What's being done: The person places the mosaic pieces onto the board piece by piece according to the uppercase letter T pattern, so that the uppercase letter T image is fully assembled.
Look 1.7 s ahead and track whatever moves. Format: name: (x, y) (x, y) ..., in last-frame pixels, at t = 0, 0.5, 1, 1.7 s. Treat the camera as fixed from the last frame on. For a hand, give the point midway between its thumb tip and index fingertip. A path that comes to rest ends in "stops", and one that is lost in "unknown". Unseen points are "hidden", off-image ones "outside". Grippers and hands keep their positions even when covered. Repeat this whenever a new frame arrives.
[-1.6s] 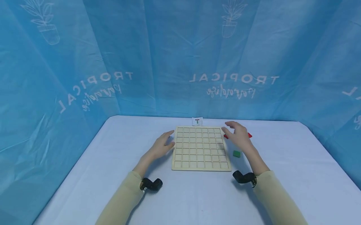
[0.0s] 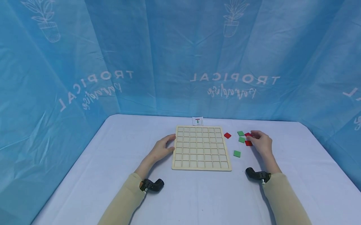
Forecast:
red square mosaic tile: (248, 134) (249, 135) (242, 126) (215, 124)
right hand: (246, 134) (246, 133) (239, 124) (213, 123)

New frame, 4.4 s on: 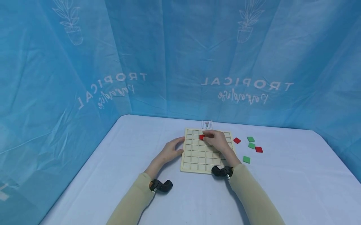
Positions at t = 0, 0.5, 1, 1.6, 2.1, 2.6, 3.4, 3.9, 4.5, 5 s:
red square mosaic tile: (237, 141) (237, 141) (237, 141) (237, 141) (236, 140) (237, 140) (238, 141) (238, 135) (229, 132) (221, 131)
right hand: (199, 134) (205, 125) (224, 124) (235, 132) (234, 137) (234, 139) (235, 139) (236, 133) (226, 131) (218, 130)

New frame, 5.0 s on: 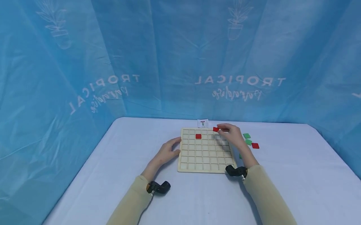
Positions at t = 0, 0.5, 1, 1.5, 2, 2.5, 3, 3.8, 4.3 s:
red square mosaic tile: (216, 129) (209, 130) (206, 132) (206, 136) stops
right hand: (214, 128) (207, 129) (204, 131) (203, 134) (201, 135) (201, 135) (201, 134) (207, 126) (227, 126)

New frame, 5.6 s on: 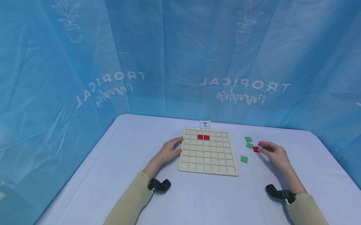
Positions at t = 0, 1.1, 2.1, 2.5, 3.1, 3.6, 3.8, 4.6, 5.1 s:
red square mosaic tile: (257, 149) (256, 150) (253, 131) (236, 128) (221, 126) (217, 126) (216, 128) (213, 135) (213, 138)
right hand: (254, 145) (254, 148) (252, 131) (235, 127) (219, 125) (214, 125) (214, 126) (211, 134) (210, 136)

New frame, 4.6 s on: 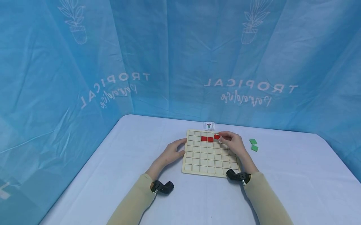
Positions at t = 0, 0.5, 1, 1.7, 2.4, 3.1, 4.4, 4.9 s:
green square mosaic tile: (253, 142) (253, 142) (253, 142) (253, 142) (253, 142) (253, 142) (253, 142) (251, 133)
right hand: (215, 136) (214, 138) (214, 138) (213, 138) (224, 130) (248, 134) (250, 141) (247, 131)

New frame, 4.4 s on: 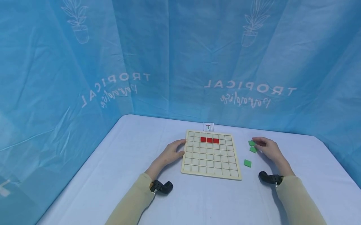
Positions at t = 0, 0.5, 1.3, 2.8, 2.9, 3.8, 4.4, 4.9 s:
green square mosaic tile: (252, 143) (250, 134) (222, 136) (211, 142) (211, 143) stops
right hand: (249, 142) (246, 133) (219, 135) (208, 141) (208, 142) (207, 144) (209, 135) (228, 134)

